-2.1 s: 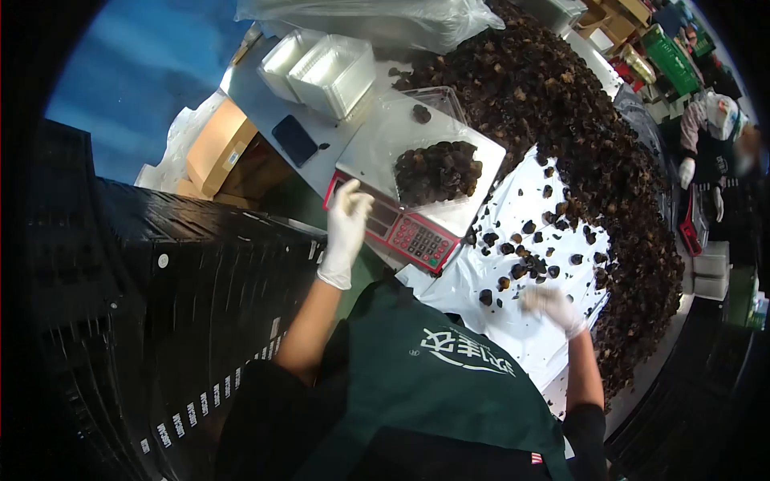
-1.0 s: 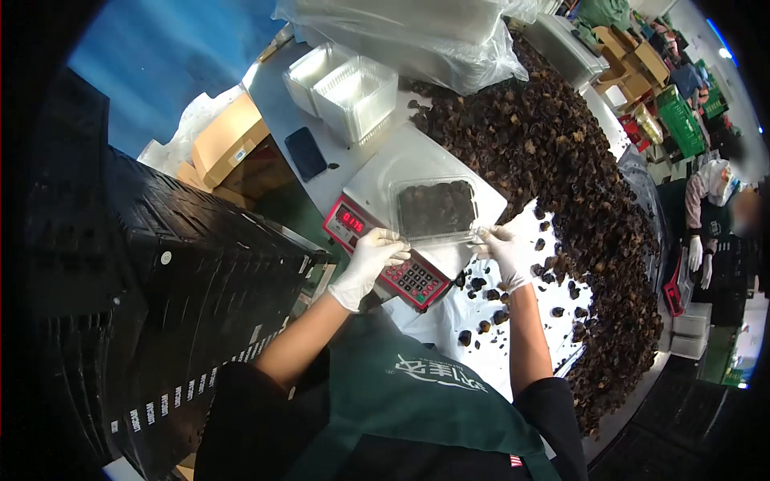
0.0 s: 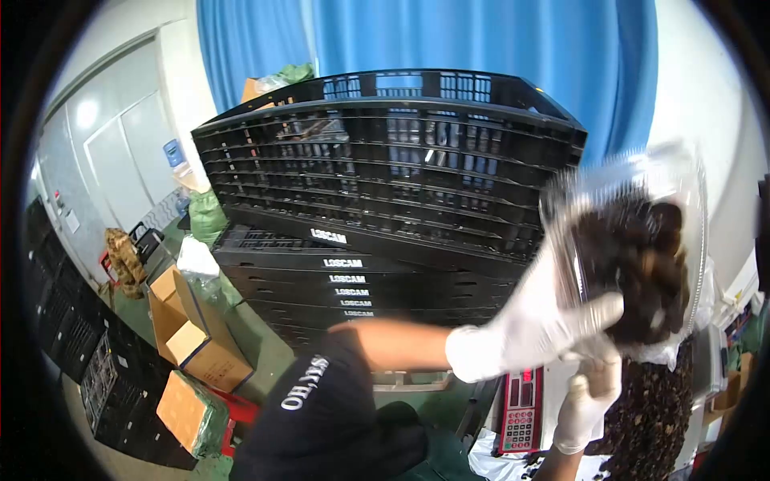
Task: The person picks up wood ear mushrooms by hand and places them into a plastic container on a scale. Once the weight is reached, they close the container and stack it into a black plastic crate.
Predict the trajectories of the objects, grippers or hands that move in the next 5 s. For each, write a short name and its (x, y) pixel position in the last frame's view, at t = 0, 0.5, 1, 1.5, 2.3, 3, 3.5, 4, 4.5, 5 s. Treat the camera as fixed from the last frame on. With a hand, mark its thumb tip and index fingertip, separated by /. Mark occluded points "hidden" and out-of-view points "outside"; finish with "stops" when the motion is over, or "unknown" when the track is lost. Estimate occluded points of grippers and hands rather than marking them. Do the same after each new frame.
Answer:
clear plastic clamshell container: (628, 255) (270, 40) hidden hidden hidden hidden hidden hidden hidden hidden
clear plastic clamshell container: hidden hidden hidden hidden (584, 309) (579, 392) stops
left hand: (628, 309)/(598, 200) (264, 11)/outside (277, 46)/(271, 35) (602, 314)/(602, 315) (589, 307)/(587, 306) (562, 412)/(571, 408) outside outside unknown
right hand: (575, 376)/(591, 337) (531, 369)/(527, 361) (526, 377)/(525, 369) (494, 441)/(499, 436) outside outside unknown

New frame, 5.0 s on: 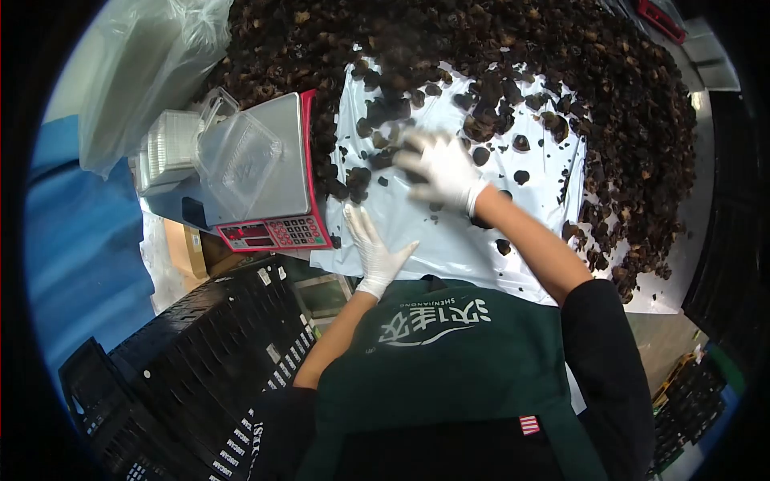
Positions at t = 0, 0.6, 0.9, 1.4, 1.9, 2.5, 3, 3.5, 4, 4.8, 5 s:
left hand: (414, 242)/(359, 207) (419, 254)/(370, 221) (419, 253)/(371, 221) (420, 253)/(379, 221) (420, 253)/(381, 222) (420, 252)/(382, 221) (419, 253)/(385, 221) (419, 253)/(385, 222) (420, 252)/(385, 222) (421, 263)/(383, 226) (418, 260)/(378, 224)
right hand: (415, 191)/(403, 160) (518, 231)/(532, 203) (526, 229)/(550, 206) (507, 197)/(503, 188) (529, 221)/(517, 222) (498, 229)/(497, 223) (435, 217)/(434, 210) (555, 263)/(565, 251) (593, 301)/(601, 293) (483, 120)/(499, 95) (446, 162)/(444, 129)

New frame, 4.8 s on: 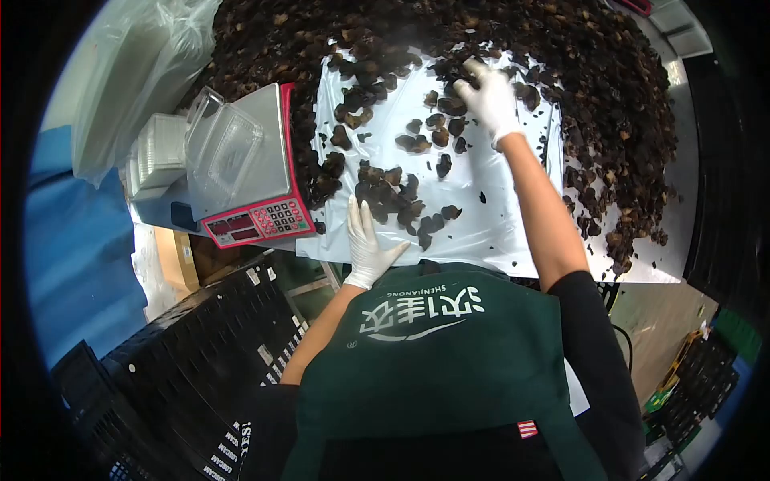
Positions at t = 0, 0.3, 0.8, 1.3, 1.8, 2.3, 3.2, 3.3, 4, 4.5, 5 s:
handful of wood ear mushrooms: (391, 196) (391, 196) (391, 196) (391, 196) (391, 196) (396, 182) (398, 156) (385, 149) (213, 162) (251, 169) (251, 169)
left hand: (406, 241)/(364, 201) (403, 239)/(359, 200) (402, 237)/(361, 199) (352, 186)/(343, 158) (382, 233)/(352, 183) (383, 215)/(357, 146) (404, 171)/(394, 133) (394, 170)/(377, 128) (223, 186)/(198, 162) (175, 216)/(164, 205) (180, 229)/(172, 226)
right hand: (453, 91)/(466, 68) (422, 136)/(417, 104) (505, 141)/(515, 121) (441, 146)/(427, 124) (441, 250)/(453, 190) (419, 204)/(431, 131) (409, 175)/(405, 136) (396, 170)/(389, 129) (227, 160)/(195, 145) (330, 127)/(322, 108) (382, 197)/(377, 170)

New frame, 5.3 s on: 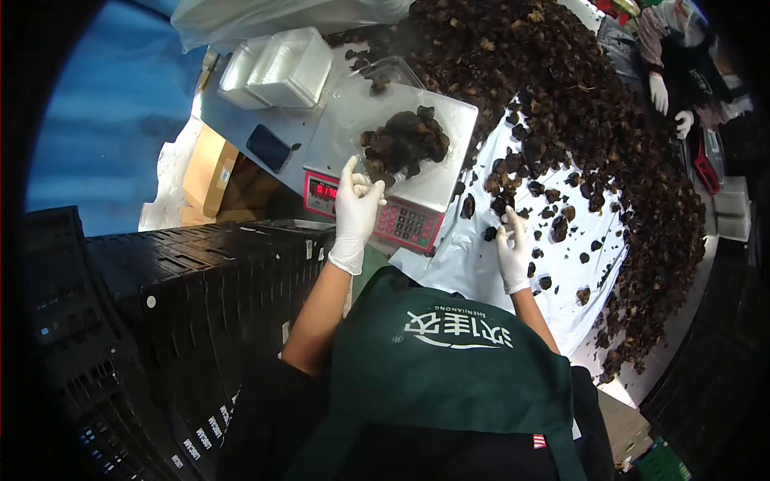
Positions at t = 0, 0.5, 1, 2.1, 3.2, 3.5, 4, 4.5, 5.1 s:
clear plastic clamshell container: (399, 132) (425, 159) stops
left hand: (381, 182)/(355, 159) (385, 194)/(372, 165) (380, 193)/(364, 167) (299, 168)/(288, 153) (404, 209)/(377, 162) (396, 208)/(371, 163) (372, 204)/(353, 172) (365, 200)/(350, 174) (373, 191)/(361, 167)
right hand: (500, 230)/(508, 207) (453, 166)/(460, 162) (452, 177)/(451, 168) (488, 243)/(498, 220) (441, 132)/(439, 119) (416, 154)/(410, 144) (426, 178)/(422, 161) (436, 160)/(438, 158) (445, 193)/(437, 173)

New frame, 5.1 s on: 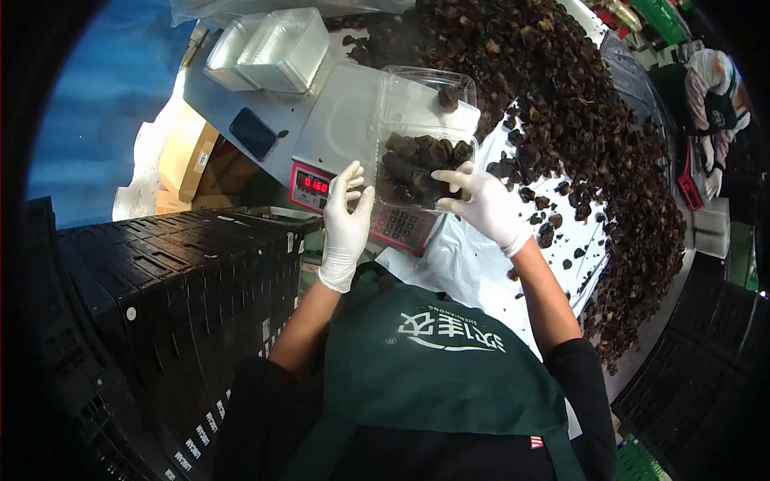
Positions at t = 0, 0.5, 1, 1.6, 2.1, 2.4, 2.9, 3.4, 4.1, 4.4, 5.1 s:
clear plastic clamshell container: (423, 159) (423, 159) (423, 159) (423, 159) (423, 159) (423, 159) (426, 155) (428, 173) (407, 131) (123, 400) hidden
handful of wood ear mushrooms: (421, 168) (421, 168) (421, 168) (421, 168) (421, 168) (421, 168) (421, 168) (427, 171) (419, 125) (136, 357) hidden
left hand: (370, 190)/(358, 164) (363, 191)/(351, 167) (351, 182)/(341, 159) (340, 174)/(330, 153) (298, 192)/(286, 173) (253, 207)/(243, 193) (319, 200)/(312, 180) (359, 199)/(375, 193) (334, 220)/(316, 194) (308, 471)/(131, 371) unknown
right hand: (446, 199)/(440, 178) (441, 181)/(443, 175) (540, 339)/(539, 335) (524, 252)/(527, 244) (507, 147)/(502, 139) (499, 117)/(496, 112) (480, 89)/(485, 83) (498, 185)/(491, 167) (481, 181)/(483, 180) (347, 359)/(306, 202) (330, 287)/(314, 263)

